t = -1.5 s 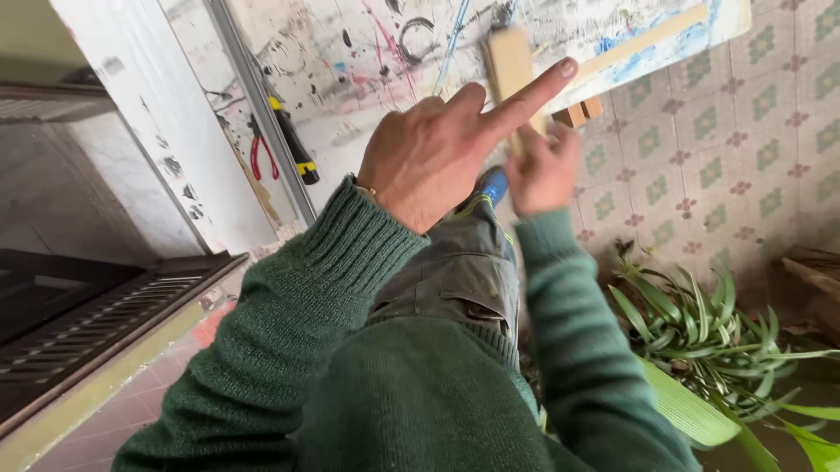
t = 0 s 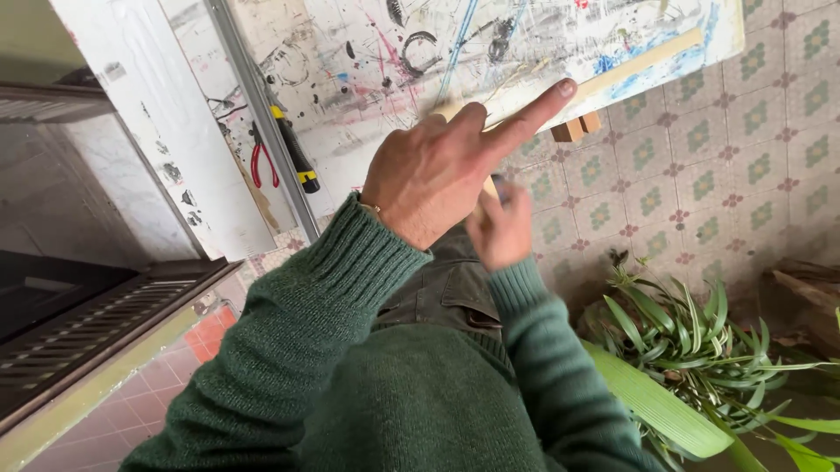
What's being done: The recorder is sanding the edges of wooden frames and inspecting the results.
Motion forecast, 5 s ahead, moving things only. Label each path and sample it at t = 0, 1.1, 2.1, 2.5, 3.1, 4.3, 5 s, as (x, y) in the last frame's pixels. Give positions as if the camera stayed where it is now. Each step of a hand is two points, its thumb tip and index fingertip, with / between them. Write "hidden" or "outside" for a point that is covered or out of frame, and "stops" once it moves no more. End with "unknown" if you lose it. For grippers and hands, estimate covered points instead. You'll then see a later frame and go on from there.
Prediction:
wooden sanding block: (483, 181) (535, 102) (540, 119) (537, 133) (476, 117) (494, 87) (498, 94)
thin rectangular wooden frame: (564, 108) (571, 101) (473, 43) (451, 39) (442, 40) (428, 34) (428, 40)
left hand: (482, 127)/(548, 102) (480, 138)/(553, 97) (414, 113)/(401, 56) (407, 107)/(388, 54) (401, 103)/(382, 49) (396, 106)/(367, 55) (394, 107)/(371, 53)
right hand: (475, 215)/(479, 190) (531, 164)/(546, 134) (541, 176)/(554, 144) (549, 186)/(554, 150) (495, 175)/(493, 137) (495, 149)/(503, 110) (485, 152)/(499, 118)

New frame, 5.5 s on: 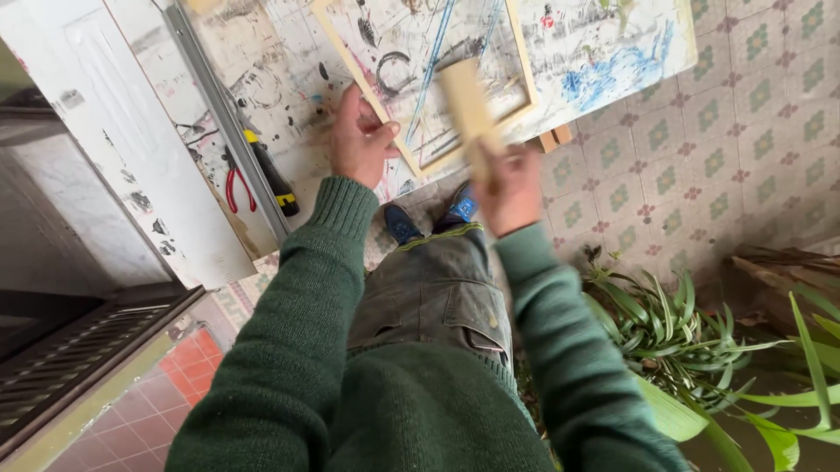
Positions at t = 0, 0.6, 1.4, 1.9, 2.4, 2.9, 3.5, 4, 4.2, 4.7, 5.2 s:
wooden sanding block: (472, 118) (453, 170) (470, 129) (464, 144) (574, 140) (533, 120) (503, 204) (541, 123) stops
thin rectangular wooden frame: (425, 63) (486, 77) (450, 59) (450, 65) (460, 65) (490, 82) (519, 109) (480, 170) (455, 201) (482, 262) (549, 318)
left hand: (395, 129)/(368, 75) (421, 159)/(409, 120) (414, 126)/(390, 67) (417, 128)/(387, 72) (422, 131)/(395, 75) (444, 153)/(424, 115) (453, 173)/(442, 154) (427, 254)/(413, 212) (403, 287)/(382, 237) (386, 326)/(383, 282) (431, 335)/(443, 314)
right hand: (479, 176)/(489, 142) (473, 221)/(467, 187) (493, 185)/(493, 153) (505, 186)/(489, 155) (609, 185)/(595, 153) (553, 182)/(545, 142) (530, 252)/(523, 221) (587, 192)/(614, 157) (645, 190)/(599, 165) (580, 287)/(578, 263) (616, 295)/(627, 264)

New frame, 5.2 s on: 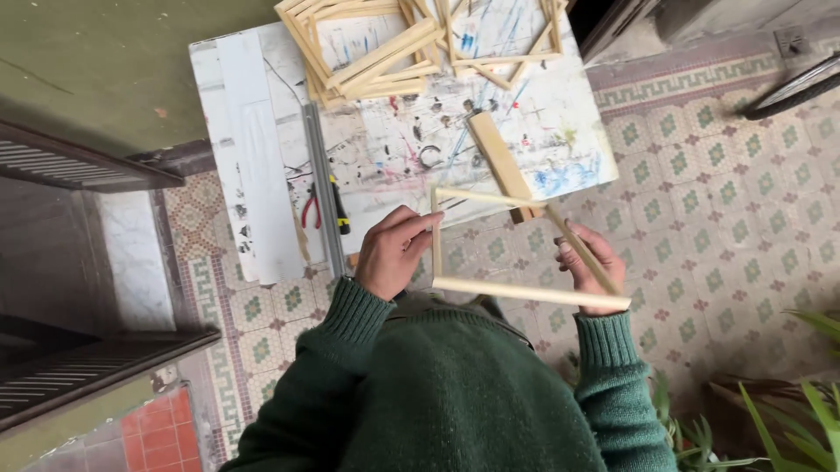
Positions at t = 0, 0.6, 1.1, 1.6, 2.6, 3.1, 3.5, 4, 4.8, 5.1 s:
thin rectangular wooden frame: (514, 246) (575, 215) (624, 249) (601, 250) (571, 223) (579, 226) (581, 233) (602, 221) (526, 256) (521, 254)
left hand: (429, 236)/(439, 215) (538, 237)/(537, 223) (548, 248)/(558, 238) (530, 249)/(541, 239) (511, 259)/(512, 252) (490, 265)/(497, 252) (503, 281)/(509, 267) (532, 255)/(508, 189) (428, 234)/(443, 229) (424, 233)/(437, 220)
right hand: (564, 247)/(569, 226) (657, 219)/(693, 193) (615, 183)/(635, 153) (603, 177)/(606, 160) (638, 203)/(646, 166) (672, 183)/(690, 148) (676, 184)/(678, 147) (605, 209)/(596, 186) (629, 220)/(605, 206) (621, 241)/(598, 228)

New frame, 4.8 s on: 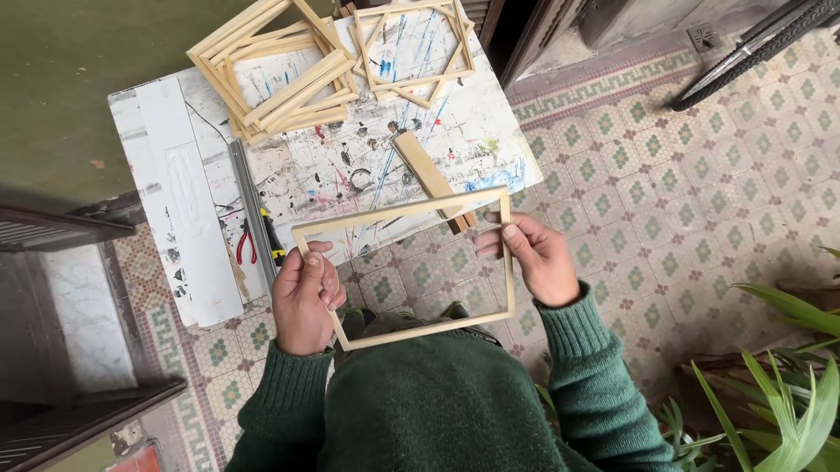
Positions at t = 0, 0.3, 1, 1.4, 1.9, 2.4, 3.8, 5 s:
thin rectangular wooden frame: (413, 269) (411, 268) (434, 271) (467, 275) (467, 278) (464, 278) (467, 257) (440, 267)
left hand: (314, 255)/(330, 249) (312, 254)/(326, 241) (411, 256)/(415, 222) (425, 262)/(427, 229) (428, 266)/(431, 236) (426, 266)/(429, 235) (405, 321)/(412, 322) (352, 279)/(367, 274)
right hand: (509, 228)/(490, 216) (507, 248)/(490, 237) (469, 229)/(471, 202) (463, 214)/(466, 189) (461, 214)/(464, 191) (464, 214)/(463, 192) (531, 201)/(529, 184) (513, 222)/(495, 197)

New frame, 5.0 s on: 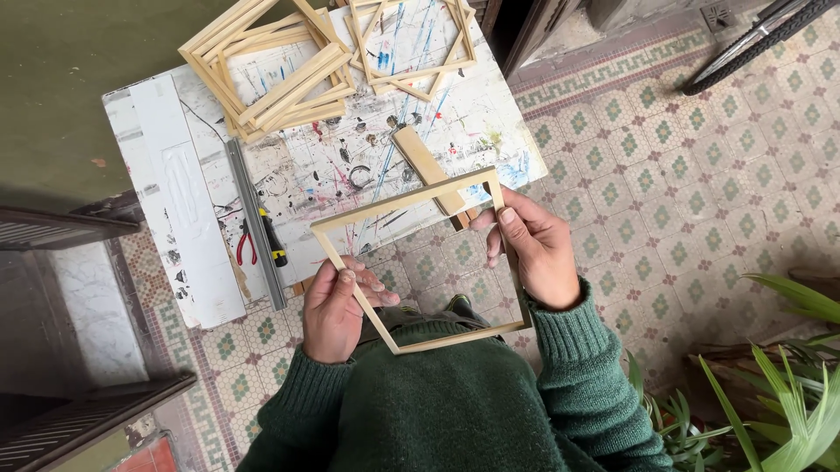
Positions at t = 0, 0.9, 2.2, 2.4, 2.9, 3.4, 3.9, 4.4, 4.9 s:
thin rectangular wooden frame: (430, 262) (446, 305) (503, 238) (491, 150) (448, 15) (425, 3) (433, 22) stops
thin rectangular wooden frame: (265, 55) (265, 55) (265, 55) (265, 55) (265, 55) (265, 55) (303, 58) (348, 42) (487, 139)
left hand: (345, 273)/(360, 268) (407, 296)/(401, 293) (416, 246)/(422, 236) (420, 216)/(426, 208) (362, 144)/(359, 138) (325, 100)/(314, 87) (321, 106)/(311, 95) (348, 112)/(353, 103) (409, 149)/(382, 118)
right hand: (506, 214)/(489, 188) (439, 284)/(445, 274) (576, 237)/(565, 249) (571, 178)/(559, 192) (506, 71)/(498, 81) (483, 53)/(477, 66) (523, 140)/(524, 149) (491, 114)/(482, 115) (568, 129)/(551, 120)

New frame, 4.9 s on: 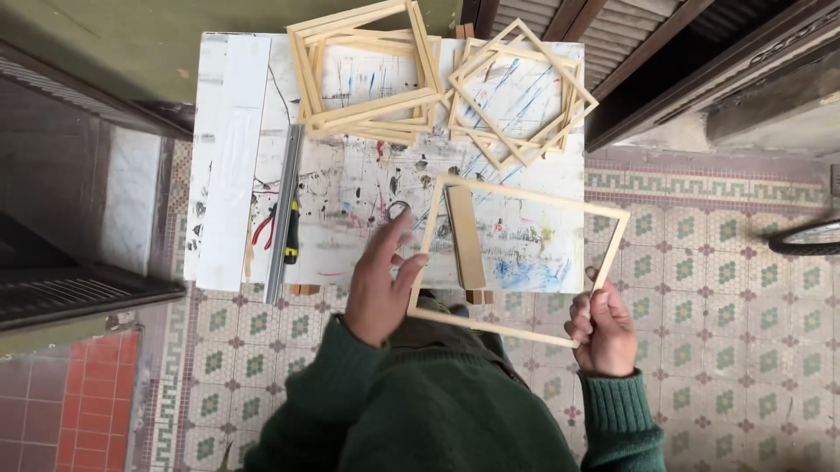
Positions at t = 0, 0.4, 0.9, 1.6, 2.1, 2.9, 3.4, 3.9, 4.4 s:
thin rectangular wooden frame: (516, 260) (525, 290) (435, 284) (400, 223) (476, 219) (246, 362) (224, 382) (223, 351) (292, 295)
left hand: (422, 258)/(409, 217) (426, 278)/(433, 251) (324, 267)/(330, 238) (285, 221)/(292, 195) (362, 223)/(364, 181) (148, 392)/(155, 368) (133, 384)/(154, 361) (130, 350)/(141, 324) (196, 277)/(200, 240)
right hand: (603, 294)/(591, 272) (608, 323)/(595, 302) (529, 326)/(516, 302) (506, 257)/(491, 238) (578, 252)/(564, 234) (343, 261)/(336, 245) (267, 216)/(261, 185) (268, 208)/(262, 197) (414, 260)/(422, 210)

